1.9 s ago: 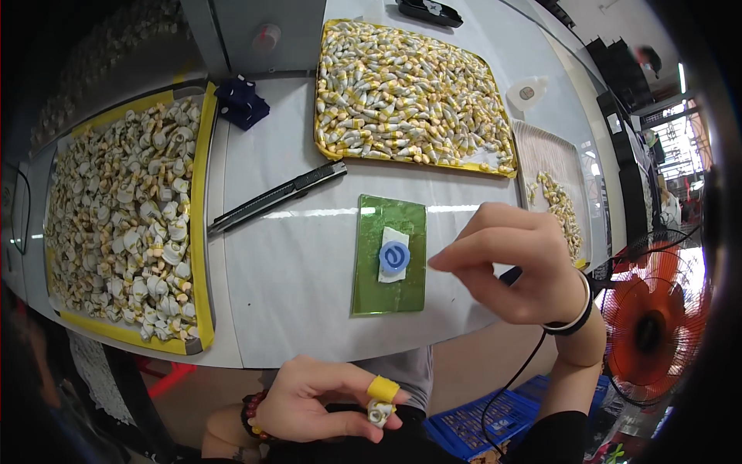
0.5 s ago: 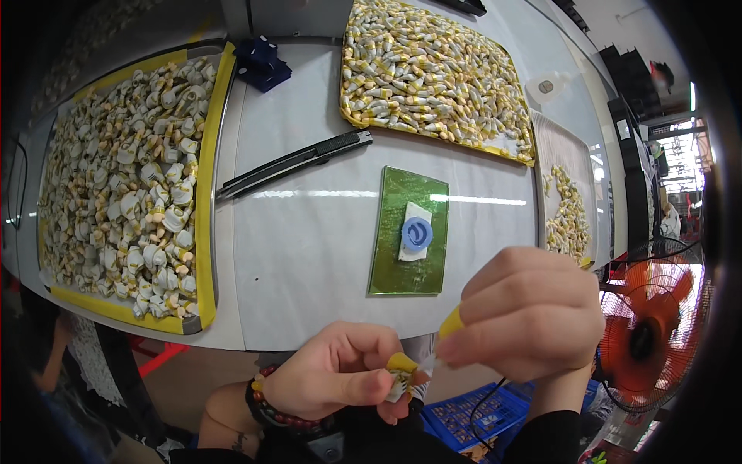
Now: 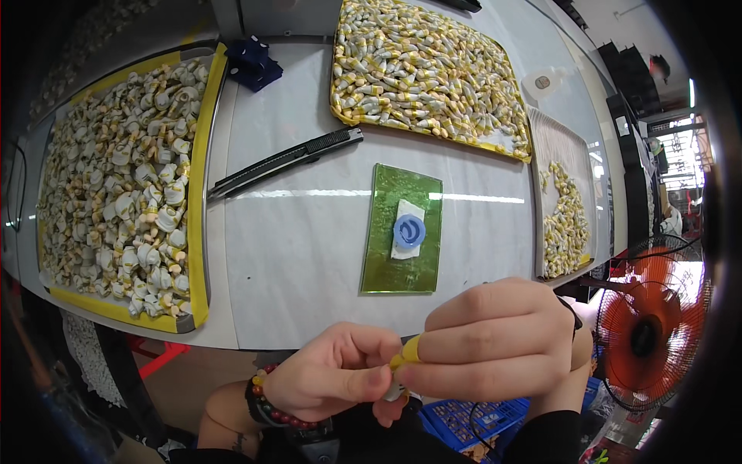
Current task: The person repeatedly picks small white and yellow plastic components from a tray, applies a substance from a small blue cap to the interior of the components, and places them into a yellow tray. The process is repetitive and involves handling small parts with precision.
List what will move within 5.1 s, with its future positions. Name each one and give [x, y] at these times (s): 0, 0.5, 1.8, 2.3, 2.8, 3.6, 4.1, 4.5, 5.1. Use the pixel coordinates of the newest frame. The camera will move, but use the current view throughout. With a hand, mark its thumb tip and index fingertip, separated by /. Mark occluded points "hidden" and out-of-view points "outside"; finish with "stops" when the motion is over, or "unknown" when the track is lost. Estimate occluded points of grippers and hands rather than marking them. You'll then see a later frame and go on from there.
white and yellow figurine body: [393, 390] [397, 388] [391, 364] [371, 368] [378, 389] [400, 406] [406, 408] [404, 393] [398, 396]
small white and yellow figurine limb: hidden hidden [403, 346] [389, 379] [402, 401] [421, 413] [428, 412] [423, 409] [397, 408]
small white and yellow figurine limb: hidden hidden [481, 251] hidden hidden [415, 394] [421, 390] [426, 387] [409, 423]
left hand: [374, 371]/[403, 382] [381, 373]/[407, 377] [363, 354]/[407, 357] [368, 389]/[382, 349] [389, 429]/[378, 363] [403, 413]/[404, 384] [414, 413]/[409, 392] [416, 386]/[400, 367] [404, 426]/[404, 389]
right hand: [418, 372]/[425, 364] [422, 372]/[422, 359] [499, 252]/[496, 234] [445, 247]/[432, 236] [439, 244]/[430, 237] [414, 386]/[444, 388] [418, 386]/[445, 388] [421, 382]/[445, 388] [418, 418]/[419, 402]

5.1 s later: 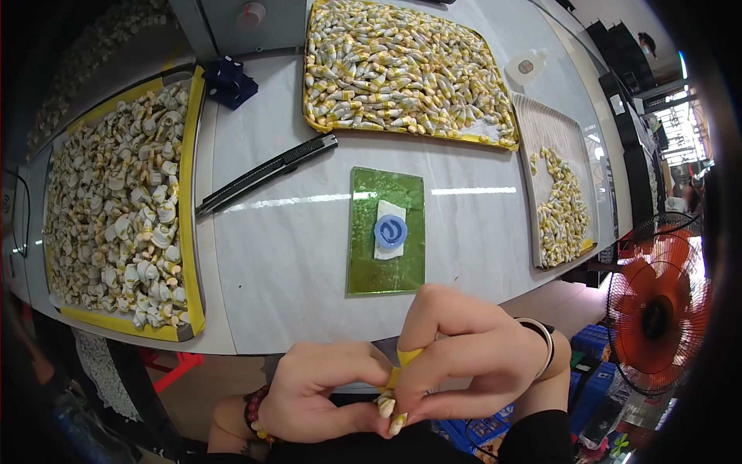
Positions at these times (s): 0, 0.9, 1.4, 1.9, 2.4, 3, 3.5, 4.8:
white and yellow figurine body: hidden hidden hidden hidden [358, 400] [363, 378] [384, 395] [399, 394]
small white and yellow figurine limb: hidden hidden hidden hidden hidden hidden [389, 382] [420, 404]
left hand: [396, 427]/[394, 389] [147, 46]/[149, 25] [134, 43]/[142, 36] outside [342, 426]/[371, 382] [350, 388]/[373, 359] [365, 382]/[395, 388] [409, 416]/[396, 371]
right hand: [405, 419]/[404, 403] [459, 373]/[462, 362] [547, 239]/[553, 225] [499, 115]/[495, 109] [445, 247]/[424, 232] [441, 280]/[421, 262] [411, 377]/[409, 374] [452, 403]/[440, 401]

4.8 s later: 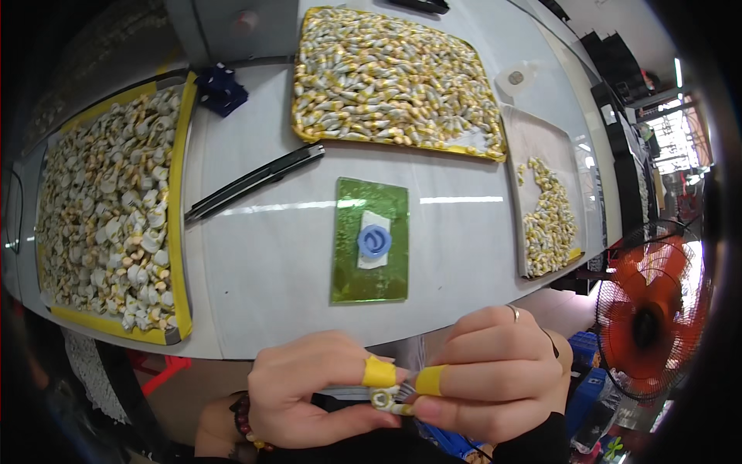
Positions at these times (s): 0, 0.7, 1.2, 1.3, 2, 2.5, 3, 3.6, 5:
white and yellow figurine body: [383, 399] [353, 397] [343, 397] [350, 396] [342, 391] [373, 398] [376, 401] [375, 382] [376, 383]
small white and yellow figurine limb: [402, 408] [370, 412] [362, 415] [370, 414] [370, 404] [396, 407] [396, 404] [394, 392] [377, 386]
small white and yellow figurine limb: hidden hidden hidden [466, 245] [428, 324] [390, 387] [388, 387] [392, 373] [390, 406]
left hand: [393, 420]/[380, 376] [359, 421]/[365, 371] [350, 429]/[350, 377] [357, 431]/[356, 377] [360, 429]/[342, 369] [384, 407]/[364, 381] [384, 405]/[369, 383] [391, 383]/[372, 358] [372, 405]/[384, 384]
right hand: [434, 408]/[422, 405] [521, 187]/[521, 176] [525, 198]/[523, 183] [487, 243]/[474, 225] [420, 279]/[400, 261] [398, 375]/[411, 378] [392, 377]/[413, 378] [396, 368]/[412, 371] [397, 406]/[389, 389]

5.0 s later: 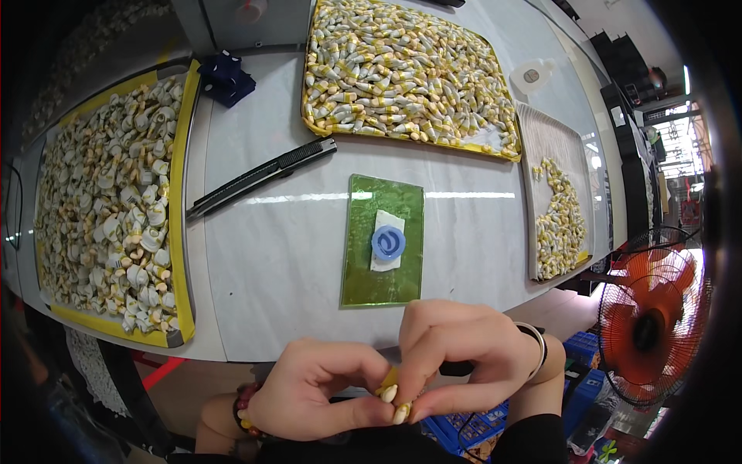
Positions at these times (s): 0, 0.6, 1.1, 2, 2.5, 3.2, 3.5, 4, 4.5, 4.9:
white and yellow figurine body: [387, 391] [397, 386] [74, 252] hidden hidden hidden hidden hidden hidden hidden
white and yellow figurine body: hidden hidden hidden [85, 57] outside [337, 398] [345, 401] [374, 395] [391, 406] [398, 405]
small white and yellow figurine limb: [401, 414] [415, 406] hidden hidden hidden hidden hidden hidden hidden hidden
small white and yellow figurine limb: hidden hidden hidden hidden hidden hidden hidden [386, 392] [386, 381] [386, 374]
left hand: [383, 413]/[394, 391] [398, 405]/[402, 388] [92, 293]/[75, 241] [79, 71]/[81, 26] outside [333, 426]/[345, 377] [338, 427]/[356, 377] [346, 383]/[390, 389] [369, 390]/[406, 395] [375, 388]/[412, 390]
right hand: [408, 414]/[401, 398] [415, 407]/[407, 390] [471, 398]/[486, 349] [557, 265]/[570, 254] [483, 126]/[481, 120] [453, 247]/[429, 237] [435, 256]/[422, 244] [432, 370]/[412, 364] [413, 384]/[403, 383] [425, 384]/[414, 373]

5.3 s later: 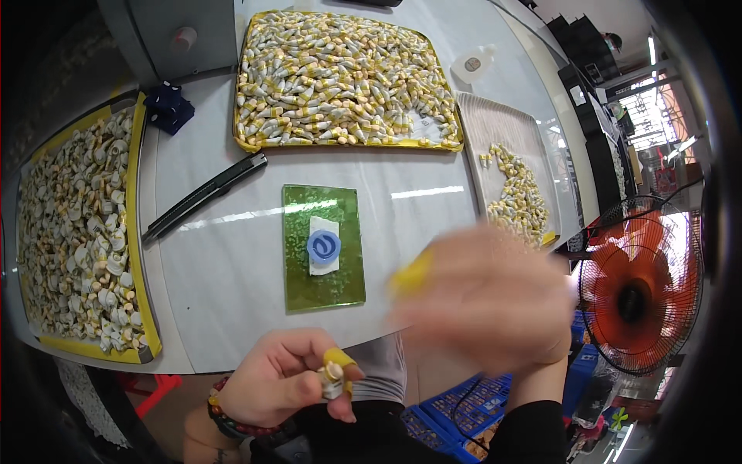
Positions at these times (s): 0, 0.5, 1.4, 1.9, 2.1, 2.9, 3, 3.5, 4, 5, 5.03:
white and yellow figurine body: [332, 386] [324, 380] [279, 391] [327, 418] [333, 425] [312, 406] [317, 408] [340, 413] [105, 64] hidden hidden
small white and yellow figurine limb: [334, 370] [331, 364] [293, 404] [353, 428] [356, 432] [316, 429] [314, 424] [351, 421] hidden hidden hidden
small white and yellow figurine limb: hidden hidden hidden [338, 409] [339, 415] [332, 422] [331, 429] [360, 432] hidden hidden hidden
left hand: [300, 385]/[347, 370] [290, 371]/[347, 369] [284, 425]/[284, 369] [342, 428]/[326, 398] [347, 429]/[328, 406] [337, 428]/[316, 389] [328, 429]/[324, 393] [335, 433]/[339, 405] [102, 92]/[111, 63] [274, 454]/[282, 434] [278, 445]/[287, 428]
right hand: [436, 281]/[419, 257] [495, 160]/[488, 153] [372, 286]/[359, 271] [346, 402]/[367, 405] [348, 405]/[370, 408] [357, 412]/[354, 407] [355, 412]/[342, 403] [357, 434]/[355, 415] [468, 345]/[471, 330] [422, 130]/[426, 119] [422, 128]/[428, 119]

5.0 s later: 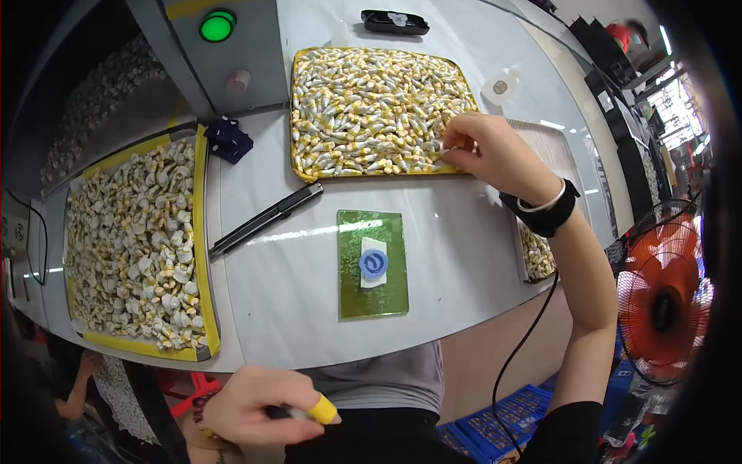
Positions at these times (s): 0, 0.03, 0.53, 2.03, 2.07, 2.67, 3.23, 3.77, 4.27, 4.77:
white and yellow figurine body: [298, 413] [300, 413] [331, 408] [366, 405] [366, 405] [352, 386] [353, 378] [336, 385] [326, 383] [359, 405]
small white and yellow figurine limb: [441, 154] [442, 151] hidden hidden hidden [358, 388] [363, 369] [346, 379] [346, 392] [380, 412]
small white and yellow figurine limb: hidden hidden hidden hidden hidden hidden hidden hidden [377, 268] [366, 391]
left hand: [314, 443]/[323, 424] [318, 435]/[329, 419] [323, 426]/[355, 400] [346, 396]/[378, 396] [345, 397]/[377, 396] [328, 394]/[366, 371] [327, 372]/[370, 369] [311, 384]/[353, 374] [343, 407]/[325, 361] [366, 415]/[359, 381]
right hand: [452, 155]/[455, 145] [452, 154]/[457, 144] [418, 275]/[403, 263] [375, 394]/[369, 379] [377, 393]/[370, 379] [535, 188]/[530, 172] [516, 207]/[511, 199] [405, 267]/[399, 259] [406, 283]/[394, 274] [374, 383]/[385, 383]

